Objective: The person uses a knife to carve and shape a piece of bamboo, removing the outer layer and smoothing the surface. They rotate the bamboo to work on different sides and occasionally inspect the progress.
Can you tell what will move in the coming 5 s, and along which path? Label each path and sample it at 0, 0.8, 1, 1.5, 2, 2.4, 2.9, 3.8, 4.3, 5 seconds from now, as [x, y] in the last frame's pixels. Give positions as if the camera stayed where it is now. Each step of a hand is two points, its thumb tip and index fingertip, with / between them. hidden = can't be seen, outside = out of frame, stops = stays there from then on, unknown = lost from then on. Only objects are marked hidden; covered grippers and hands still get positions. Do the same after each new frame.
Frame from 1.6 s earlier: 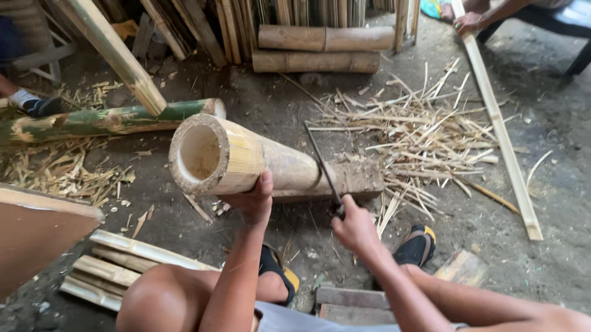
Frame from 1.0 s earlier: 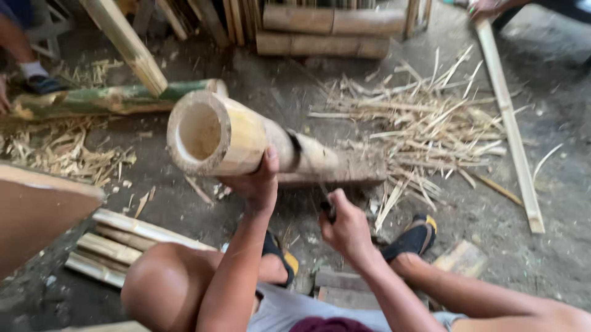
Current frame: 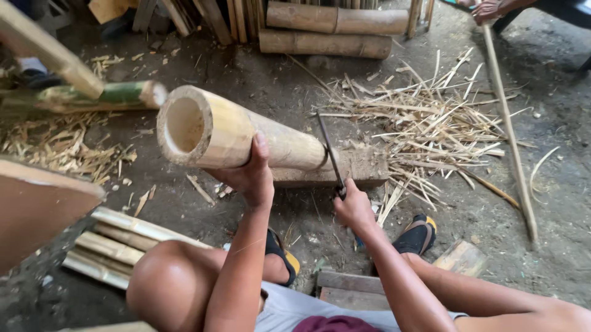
thick peeled bamboo tube: [246, 138] [259, 129] [249, 150] [249, 151] [248, 155] [248, 165] [250, 150] [256, 147] [255, 133] [255, 136]
machete with dark handle: [332, 161] [316, 169] [315, 184] [334, 177] [329, 168] [327, 169] [310, 178] [318, 163] [328, 159] [346, 183]
left hand: [258, 144]/[197, 145] [275, 152]/[203, 127] [252, 165]/[192, 152] [255, 168]/[199, 154] [257, 182]/[221, 152] [252, 188]/[227, 144] [256, 168]/[207, 146] [263, 175]/[220, 146] [262, 161]/[219, 133] [265, 151]/[217, 140]
right hand: [335, 204]/[340, 192] [328, 216]/[334, 209] [320, 210]/[327, 199] [334, 213]/[341, 205] [335, 213]/[340, 207] [335, 216]/[341, 209] [323, 221]/[331, 214] [332, 216]/[336, 214] [342, 204]/[346, 193] [351, 217]/[359, 210]

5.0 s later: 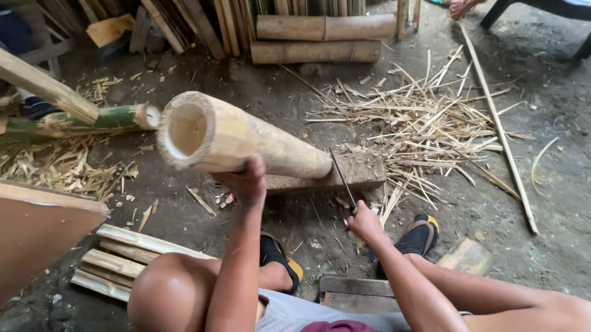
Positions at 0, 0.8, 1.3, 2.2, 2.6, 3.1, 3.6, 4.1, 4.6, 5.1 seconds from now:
thick peeled bamboo tube: [248, 145] [247, 136] [281, 74] [304, 112] [304, 101] [306, 90] [326, 61] [317, 70] stops
machete with dark handle: [344, 184] [322, 173] [337, 168] [349, 114] [341, 119] [294, 19] [281, 56] [290, 91] [328, 89] [334, 92]
left hand: [258, 158]/[210, 151] [279, 145]/[209, 148] [302, 85]/[259, 70] [296, 111]/[290, 93] [323, 122]/[297, 86] [309, 96]/[295, 80] [315, 110]/[308, 111] [307, 152]/[298, 147] [339, 165]/[329, 161] [344, 166]/[335, 161]
right hand: [352, 219]/[359, 211] [327, 217]/[334, 209] [336, 196]/[338, 194] [353, 185]/[362, 183] [350, 186]/[362, 183] [306, 77]/[301, 64] [360, 25]/[337, 15] [341, 46]/[332, 14] [356, 45]/[338, 3] [358, 46]/[337, 9]

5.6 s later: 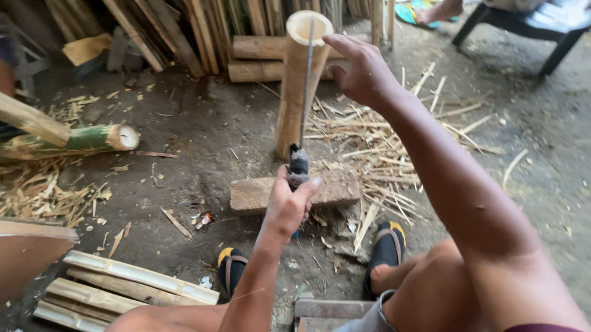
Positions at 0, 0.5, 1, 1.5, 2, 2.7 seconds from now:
thick peeled bamboo tube: [299, 85] [303, 74] [367, 91] [399, 155] [425, 164] [425, 164]
machete with dark handle: [304, 115] [304, 105] [357, 104] [494, 140] [494, 178] [442, 147]
pale rough wooden club: hidden outside outside outside outside [539, 193]
left hand: [316, 180]/[304, 175] [322, 178]/[310, 172] [362, 172]/[354, 170] [467, 183]/[457, 174] [464, 207]/[455, 199] [426, 179]/[419, 174]
right hand: [333, 69]/[327, 34] [379, 135]/[379, 125] [395, 99]/[418, 54] [469, 202]/[474, 190] [524, 319]/[530, 319] [479, 233]/[473, 234]

